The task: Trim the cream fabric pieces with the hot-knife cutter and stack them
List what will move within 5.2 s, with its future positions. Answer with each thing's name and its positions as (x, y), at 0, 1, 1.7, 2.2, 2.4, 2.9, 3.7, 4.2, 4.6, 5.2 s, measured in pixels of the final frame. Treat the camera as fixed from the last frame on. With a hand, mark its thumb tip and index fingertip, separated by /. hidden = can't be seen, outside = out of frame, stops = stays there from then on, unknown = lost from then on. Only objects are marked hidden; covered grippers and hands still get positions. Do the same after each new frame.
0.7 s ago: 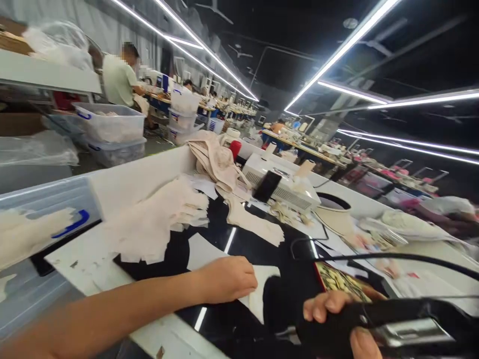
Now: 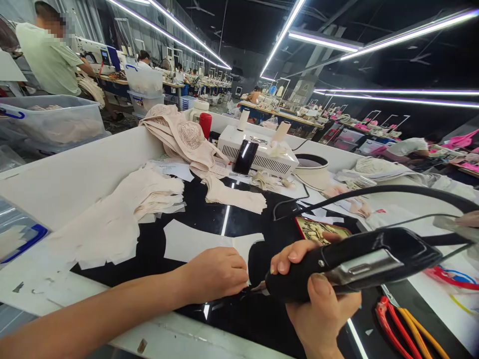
left hand: (247, 280)/(239, 286) (245, 273)/(240, 275) (245, 273)/(245, 275) (240, 271)/(245, 281) (244, 273)/(247, 282) (245, 285)/(244, 285) (246, 282)/(239, 283) stops
right hand: (310, 266)/(326, 237) (302, 259)/(319, 237) (305, 261)/(321, 237) (305, 263)/(320, 238) (305, 262)/(321, 237) (305, 262)/(320, 237) (305, 262)/(320, 236) (310, 258)/(326, 234) (305, 257)/(321, 234) (306, 256)/(322, 234)

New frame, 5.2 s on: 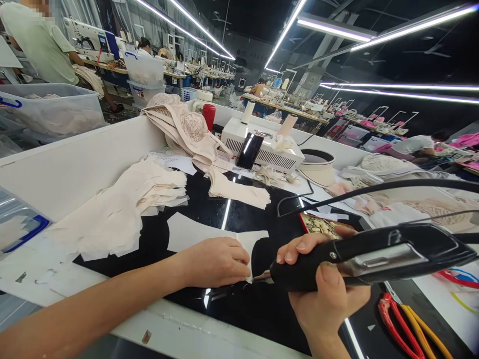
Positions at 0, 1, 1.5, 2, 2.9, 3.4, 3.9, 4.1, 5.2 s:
black hot-knife cutter: (363, 257) (402, 249) (387, 247) (383, 245) (388, 247) (404, 258) (395, 259) (397, 259) (386, 246)
cream fabric piece: (217, 240) (219, 262) (215, 260) (211, 258) (211, 258) (211, 258) (216, 260) (217, 259) (221, 264)
left hand: (248, 277)/(243, 279) (251, 285)/(252, 288) (267, 281)/(272, 281) (257, 280)/(266, 273) (256, 283)/(268, 273) (256, 283)/(270, 273) (255, 272)/(262, 274) (251, 266)/(256, 273) (251, 269)/(253, 274)
right hand: (320, 253)/(336, 231) (356, 239)/(377, 224) (345, 242)/(362, 229) (340, 240)/(360, 226) (345, 241)/(360, 233) (351, 248)/(371, 233) (343, 250)/(367, 237) (346, 253)/(365, 245) (335, 236)/(355, 224)

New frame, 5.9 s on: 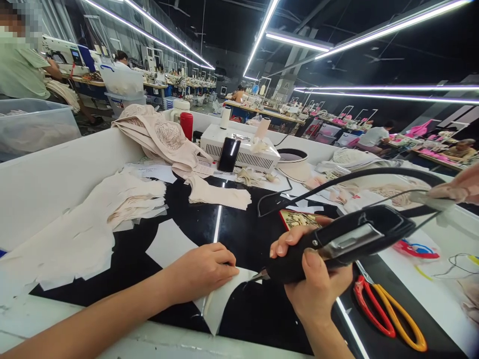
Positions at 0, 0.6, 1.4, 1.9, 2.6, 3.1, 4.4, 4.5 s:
black hot-knife cutter: (341, 244) (352, 245) (356, 260) (363, 280) (329, 242) (313, 232) (303, 226) (302, 224)
left hand: (233, 273)/(238, 276) (234, 273)/(238, 276) (205, 280)/(226, 282) (219, 293)/(228, 285) (248, 353)/(244, 292) (245, 354)/(243, 294) (247, 354)/(244, 293) (241, 326)/(240, 286)
right hand: (304, 242)/(318, 221) (309, 240)/(325, 223) (306, 255)/(327, 235) (309, 276)/(328, 250) (284, 242)/(304, 223) (274, 232)/(291, 216) (267, 226)/(285, 211) (267, 226)/(286, 209)

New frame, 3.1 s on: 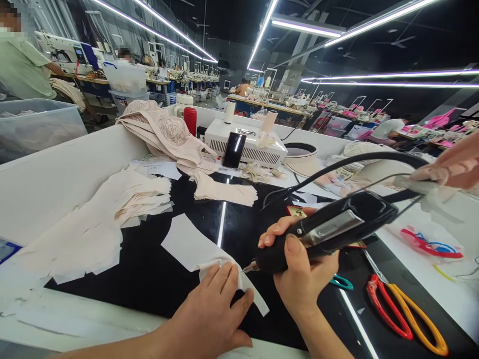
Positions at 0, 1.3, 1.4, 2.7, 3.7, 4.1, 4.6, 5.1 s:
black hot-knife cutter: (327, 230) (316, 224) (315, 221) (413, 294) (396, 300) (394, 300) (387, 275) (371, 257)
cream fabric piece: (211, 261) (211, 261) (214, 261) (218, 289) (219, 290) (218, 291) (217, 292) (215, 294)
left hand: (253, 349)/(250, 290) (255, 349)/(251, 290) (249, 322)/(247, 283) (257, 311)/(255, 320) (248, 313)/(248, 302) (251, 318)/(261, 303) (251, 325)/(261, 305) (249, 328)/(261, 305)
right hand: (284, 229)/(302, 212) (277, 224)/(295, 207) (277, 223)/(296, 205) (347, 290)/(361, 256) (361, 301)/(367, 258) (360, 301)/(368, 257) (343, 272)/(357, 241) (317, 254)/(333, 231)

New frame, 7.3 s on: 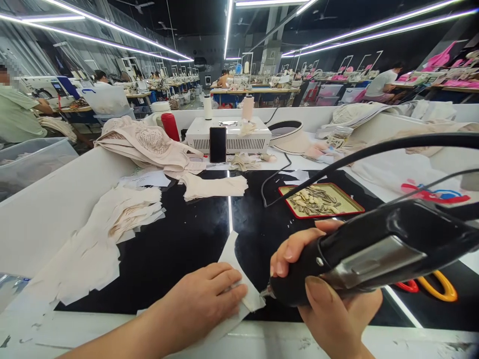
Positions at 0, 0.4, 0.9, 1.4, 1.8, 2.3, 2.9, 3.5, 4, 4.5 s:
black hot-knife cutter: (367, 257) (366, 259) (356, 268) (333, 260) (313, 241) (304, 229) (307, 221) (305, 221) (305, 220) (293, 211)
cream fabric piece: (220, 298) (221, 296) (222, 297) (235, 296) (237, 296) (237, 296) (213, 309) (214, 301) (218, 302) (222, 301)
left hand: (241, 303)/(245, 290) (245, 319)/(251, 293) (248, 321)/(253, 292) (251, 323)/(256, 295) (252, 324)/(255, 299) (252, 322)/(255, 296) (225, 269)/(238, 266) (209, 266)/(234, 271) (211, 269)/(232, 273) (215, 272)/(233, 275)
right hand: (304, 266)/(319, 229) (306, 271)/(319, 231) (304, 274)/(321, 232) (305, 263)/(325, 223) (278, 243)/(301, 212) (271, 235)/(292, 204) (264, 235)/(281, 207) (258, 232)/(280, 207) (263, 233)/(282, 207) (255, 220)/(271, 199)

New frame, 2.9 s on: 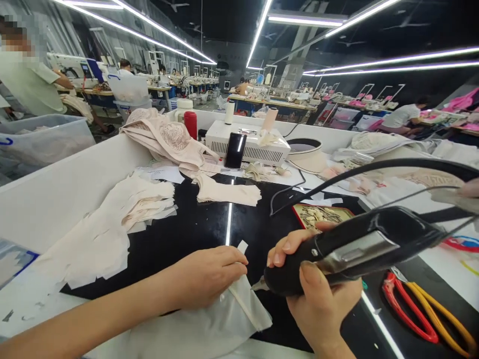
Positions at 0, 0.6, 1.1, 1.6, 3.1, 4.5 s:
black hot-knife cutter: (352, 250) (336, 252) (340, 250) (337, 238) (327, 229) (313, 214)
cream fabric piece: (217, 319) (219, 310) (222, 312) (225, 312) stops
left hand: (233, 278)/(247, 278) (216, 272)/(241, 282) (217, 275)/(239, 284) (220, 279)/(239, 286) (215, 276)/(238, 284) (217, 269)/(239, 275)
right hand: (299, 255)/(316, 229) (295, 252)/(318, 229) (300, 254)/(318, 229) (286, 237)/(303, 218) (278, 228)/(296, 210) (271, 219)/(291, 209)

